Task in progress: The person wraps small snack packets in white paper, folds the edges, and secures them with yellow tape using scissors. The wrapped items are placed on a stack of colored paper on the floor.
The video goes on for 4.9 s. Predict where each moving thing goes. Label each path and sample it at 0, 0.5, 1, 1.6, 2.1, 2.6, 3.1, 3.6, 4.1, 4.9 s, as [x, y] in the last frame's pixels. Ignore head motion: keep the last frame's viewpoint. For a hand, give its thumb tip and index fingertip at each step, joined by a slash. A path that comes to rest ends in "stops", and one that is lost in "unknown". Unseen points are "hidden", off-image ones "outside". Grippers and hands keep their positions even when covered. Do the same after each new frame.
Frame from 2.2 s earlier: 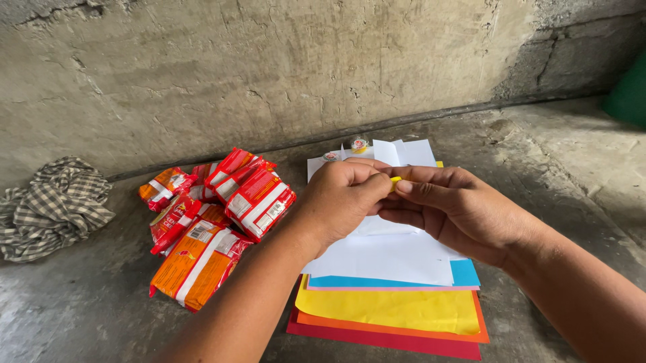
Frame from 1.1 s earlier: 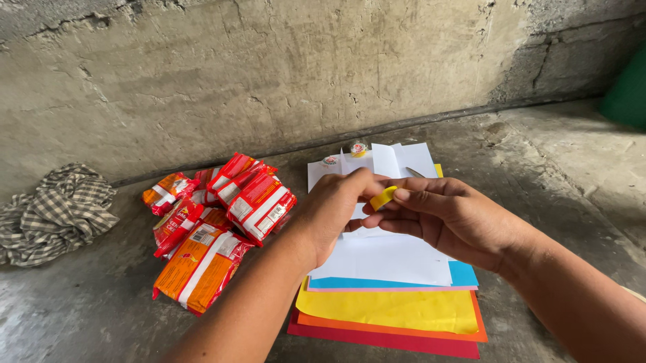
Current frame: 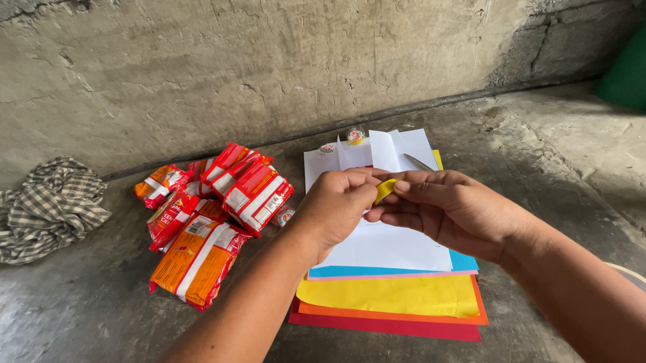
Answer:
small yellow tape roll: [386, 191] [394, 179] [396, 180] [393, 185] [402, 205] [389, 215] [390, 220] [393, 223] [383, 233] [372, 231]
pink-handled scissors: [419, 163] [419, 163] [419, 163] [419, 163] [419, 163] [419, 163] [419, 163] [419, 163] [419, 163] [449, 204]
left hand: [377, 187]/[393, 196] [384, 191]/[378, 187] [391, 189]/[378, 188] [385, 189]/[371, 193] [375, 193]/[380, 205] [371, 206]/[372, 230] [362, 211]/[365, 230] [359, 224]/[367, 226] [357, 220]/[367, 232] [348, 212]/[354, 222]
right hand: [400, 182]/[368, 185] [402, 181]/[394, 175] [398, 184]/[397, 178] [404, 186]/[398, 182] [406, 208]/[401, 210] [396, 225]/[395, 217] [399, 227]/[398, 221] [404, 224]/[401, 217] [433, 231]/[429, 217] [465, 207]/[463, 224]

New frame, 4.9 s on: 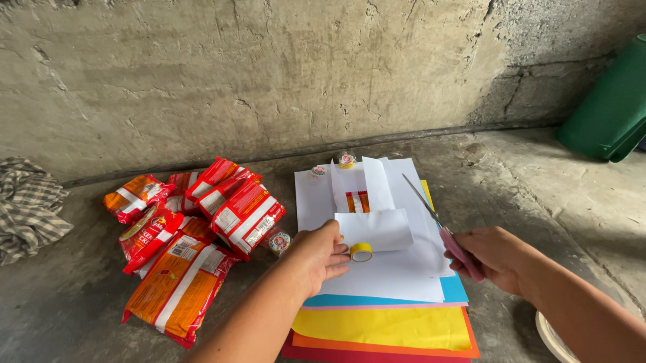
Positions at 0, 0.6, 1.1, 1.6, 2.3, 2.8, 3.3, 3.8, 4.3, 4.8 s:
small yellow tape roll: [361, 252] [338, 211] [342, 208] [336, 208] [328, 225] [339, 214] [347, 209] [345, 211] [342, 247] [333, 299]
pink-handled scissors: [444, 233] [422, 243] [415, 241] hidden [398, 271] [379, 260] [373, 252] [369, 255] [365, 287] [424, 236]
left hand: [339, 232]/[343, 242] [316, 200]/[322, 204] [317, 195]/[320, 200] [315, 200]/[318, 202] [302, 207]/[308, 211] [312, 211]/[318, 210] [314, 212]/[318, 213] [312, 214]/[313, 217] [294, 247]/[297, 252] [300, 232]/[301, 234]
right hand: [449, 233]/[445, 248] [447, 225]/[425, 284] [433, 231]/[402, 287] [409, 228]/[378, 286] [418, 224]/[389, 287] [396, 231]/[370, 285] [395, 237]/[378, 281] [395, 243]/[372, 271] [388, 278]/[372, 323] [425, 271]/[427, 267]

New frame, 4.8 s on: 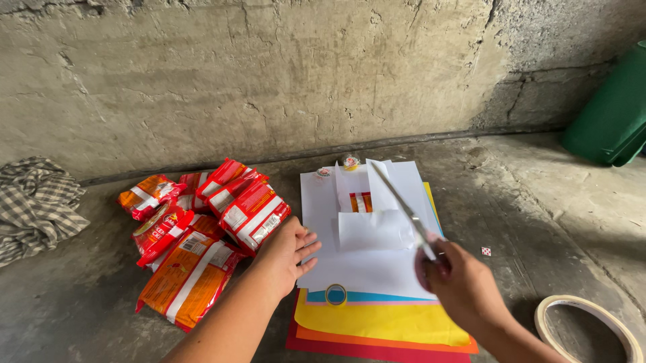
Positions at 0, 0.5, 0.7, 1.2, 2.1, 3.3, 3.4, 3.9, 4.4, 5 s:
pink-handled scissors: [421, 232] [455, 240] [447, 266] stops
snack packet wrapped in white paper: [369, 208] [369, 208] [369, 208] [369, 208] [369, 208] [369, 208] [369, 208] [369, 208] [377, 208] [367, 221]
left hand: [304, 231]/[305, 233] [351, 210]/[355, 220] [378, 211]/[385, 222] [373, 210]/[372, 228] [361, 202]/[370, 215] [363, 200]/[371, 214] [364, 200]/[372, 213] [335, 203]/[341, 211] [367, 225]/[354, 225] [344, 227]/[327, 202]
right hand: [426, 269]/[428, 265] [451, 255]/[457, 233] [425, 205]/[396, 229] [416, 182]/[384, 211] [392, 206]/[386, 212] [396, 205]/[391, 211] [397, 208]/[392, 213] [411, 193]/[406, 199] [411, 188]/[408, 192] [412, 217]/[412, 223]

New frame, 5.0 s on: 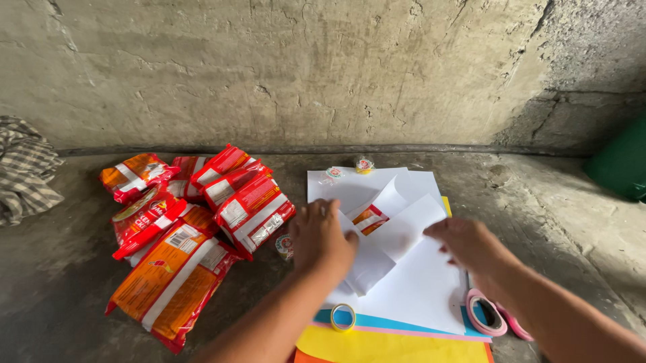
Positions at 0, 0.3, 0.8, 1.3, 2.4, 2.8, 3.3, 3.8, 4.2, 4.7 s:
snack packet wrapped in white paper: [381, 232] [374, 227] [377, 230] [375, 239] [371, 242] [367, 243] [368, 244] [372, 243] stops
left hand: [350, 235]/[333, 204] [378, 259]/[345, 217] [375, 256]/[345, 216] [365, 259]/[343, 218] [372, 266]/[349, 229] [372, 267]/[347, 226] [373, 268]/[347, 222] [374, 268]/[349, 223] [374, 269]/[348, 221] [375, 268]/[353, 223]
right hand: [426, 232]/[424, 238] [417, 206]/[418, 211] [409, 210]/[412, 209] [385, 214]/[378, 214] [369, 222]/[366, 217] [363, 226]/[359, 221] [364, 226]/[360, 222] [365, 226]/[361, 223] [378, 234]/[367, 231] [393, 235]/[365, 230]

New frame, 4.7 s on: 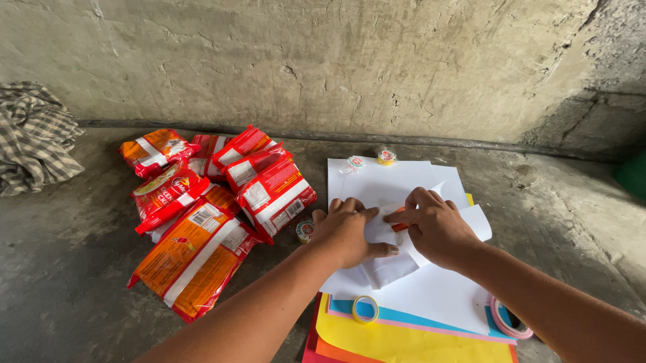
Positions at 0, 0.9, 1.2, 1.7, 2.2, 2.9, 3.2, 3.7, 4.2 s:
small yellow tape roll: [364, 310] [364, 310] [364, 310] [364, 310] [364, 310] [367, 302] [374, 262] [391, 214] [397, 209]
snack packet wrapped in white paper: [404, 231] [414, 228] [428, 223] [413, 256] [433, 267] [433, 264] [448, 274] stops
left hand: [396, 258]/[375, 212] [382, 236]/[357, 229] [401, 232]/[359, 214] [357, 197]/[356, 208] [357, 173]/[351, 190] [369, 326]/[354, 286] [381, 280]/[369, 230] [391, 228]/[376, 185] [399, 220]/[387, 191]
right hand: [415, 226]/[386, 219] [458, 243]/[468, 241] [456, 239]/[454, 243] [491, 201]/[454, 228] [430, 220]/[415, 232] [438, 225]/[453, 216] [425, 227]/[421, 210] [406, 222]/[394, 201] [412, 218]/[409, 204]

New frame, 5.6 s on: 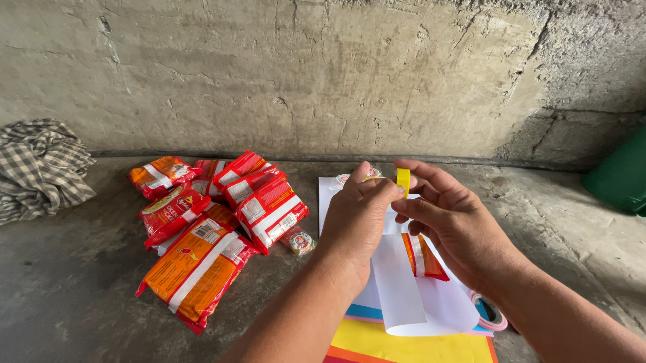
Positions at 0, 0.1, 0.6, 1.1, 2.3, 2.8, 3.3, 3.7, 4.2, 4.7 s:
left hand: [397, 185]/[409, 180] [400, 188]/[408, 179] [396, 186]/[374, 169] [398, 177]/[376, 160] [390, 179]/[399, 173] [394, 189]/[415, 191] [392, 193]/[412, 191] [390, 187]/[415, 190] [393, 193]/[418, 186] [401, 188]/[421, 188]

